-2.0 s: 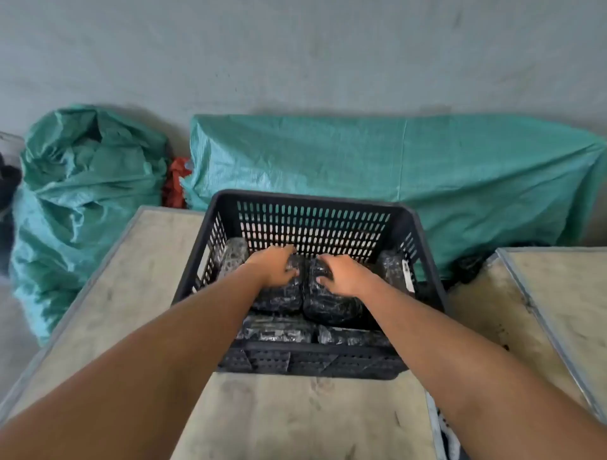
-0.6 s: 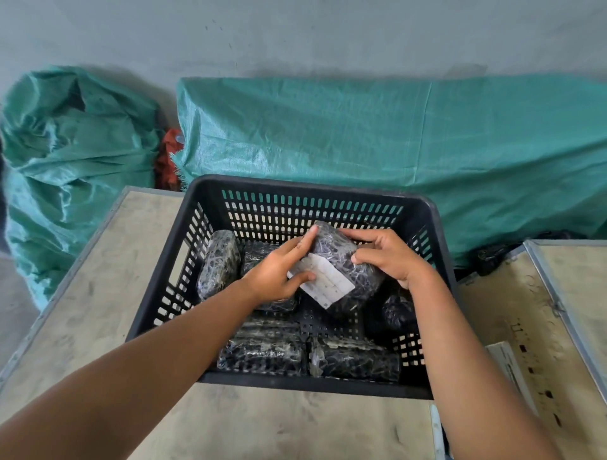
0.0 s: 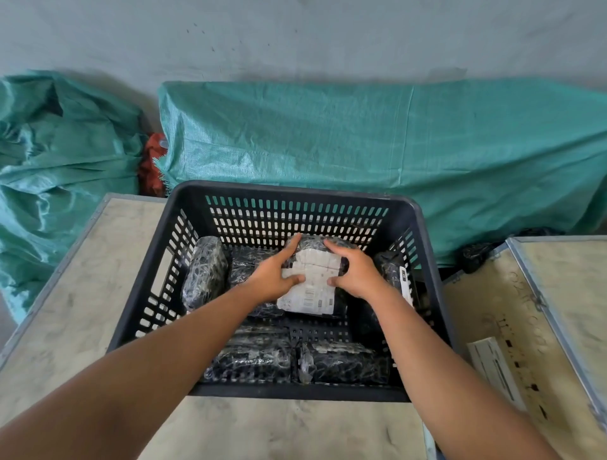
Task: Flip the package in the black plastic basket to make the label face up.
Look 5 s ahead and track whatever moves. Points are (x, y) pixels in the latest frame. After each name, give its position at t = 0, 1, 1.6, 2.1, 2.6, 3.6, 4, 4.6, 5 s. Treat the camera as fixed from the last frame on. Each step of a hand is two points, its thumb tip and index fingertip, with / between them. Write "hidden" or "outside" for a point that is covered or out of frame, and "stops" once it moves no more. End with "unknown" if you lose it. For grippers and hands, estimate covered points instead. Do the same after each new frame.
black wrapped package with white label: (314, 278) (320, 322) stops
black package with long red-printed label: (394, 277) (394, 277) (370, 292) (388, 289) (362, 355) (324, 270) (327, 266) (334, 292) (342, 342)
left hand: (305, 277)/(301, 231) (305, 319)/(302, 273) (304, 317)/(302, 274) (364, 337)/(354, 260) (338, 289)/(343, 232) (312, 283)/(310, 237) (313, 283)/(311, 240) (327, 274)/(325, 245) (325, 358)/(332, 335)
right hand: (326, 286)/(326, 240) (335, 262)/(339, 238) (344, 297)/(355, 257) (371, 266)/(386, 235) (386, 248)/(398, 216) (325, 291)/(342, 248) (330, 289)/(344, 252) (357, 288)/(364, 245) (366, 372)/(349, 359)

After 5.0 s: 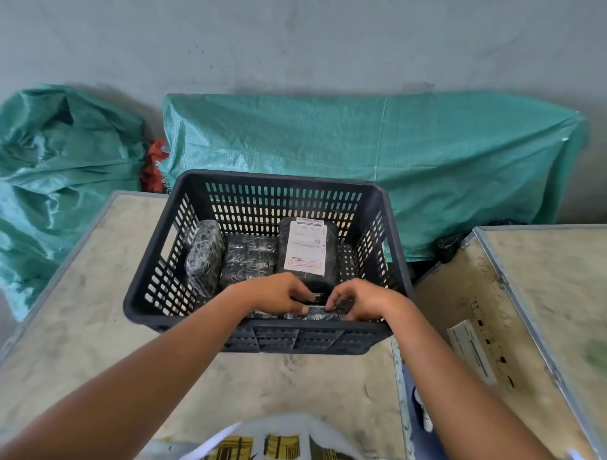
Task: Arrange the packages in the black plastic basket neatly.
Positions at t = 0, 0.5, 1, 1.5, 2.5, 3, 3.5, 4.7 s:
plastic-wrapped black package with white label: (321, 311) (323, 295) (322, 244) (322, 224) (312, 238) stops
black wrapped package with white label: (249, 261) (249, 261) (249, 261) (249, 261) (249, 261) (249, 261) (247, 264) (237, 251)
left hand: (307, 311)/(313, 295) (301, 308)/(319, 274) (300, 221)/(308, 191) (312, 247)/(301, 188) (308, 248)/(300, 211) (297, 254)/(292, 225) (180, 246)/(179, 216) (166, 259)/(167, 226)
right hand: (342, 323)/(326, 311) (337, 285)/(323, 278) (340, 265)/(340, 237) (337, 235)/(339, 206) (312, 253)/(330, 218) (313, 256)/(329, 230) (249, 263)/(249, 248) (254, 259)/(222, 242)

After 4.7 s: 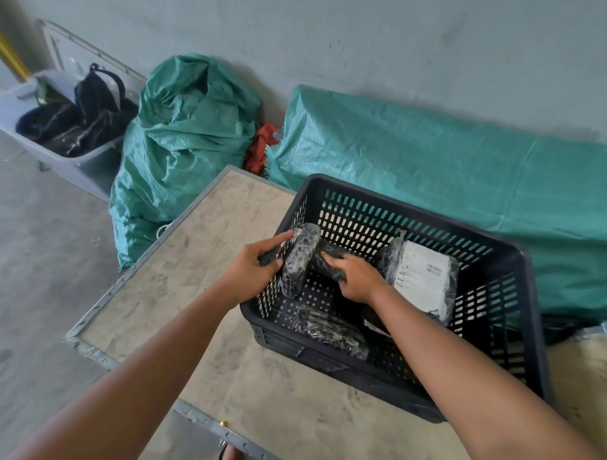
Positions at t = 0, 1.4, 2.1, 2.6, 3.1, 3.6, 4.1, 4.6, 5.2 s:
black wrapped package with white label: (327, 261) (380, 238) (346, 262) (340, 273) (342, 274) (339, 288) stops
plastic-wrapped black package with white label: (300, 259) (300, 259) (300, 259) (300, 259) (300, 259) (300, 259) (305, 260) (312, 265) (369, 262)
left hand: (279, 259)/(292, 230) (353, 235)/(372, 212) (331, 279)/(336, 229) (326, 276)/(318, 270) (321, 279)/(326, 273) (286, 250)/(279, 208) (281, 257)/(283, 218) (282, 256)/(283, 218) (342, 263)/(361, 239)
right hand: (351, 280)/(322, 252) (418, 247)/(428, 200) (358, 279)/(364, 240) (355, 277)/(346, 280) (354, 293)/(355, 283) (298, 254)/(313, 233) (295, 263)/(309, 239) (322, 261)/(329, 235) (416, 247)/(397, 214)

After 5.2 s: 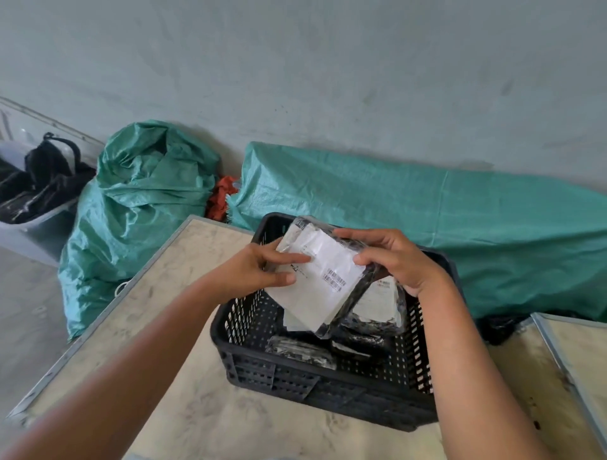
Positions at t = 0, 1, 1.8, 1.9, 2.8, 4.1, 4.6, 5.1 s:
plastic-wrapped black package with white label: (320, 277) (314, 262) (316, 268) (316, 268) (317, 277) (317, 277) hidden hidden
plastic-wrapped black package with white label: (302, 352) (302, 352) (302, 352) (302, 352) (303, 350) (325, 303) (322, 289) (310, 288)
left hand: (296, 279)/(309, 258) (296, 278)/(303, 253) (291, 316)/(294, 271) (291, 315)/(292, 271) (289, 353)/(307, 333) (303, 309)/(321, 297) (298, 291)/(309, 265) (295, 302)/(295, 272)
right hand: (351, 257)/(334, 234) (312, 299)/(328, 262) (316, 311)/(329, 279) (315, 310)/(329, 278) (328, 347)/(322, 331) (353, 300)/(353, 284) (321, 321)/(338, 275) (312, 321)/(332, 276)

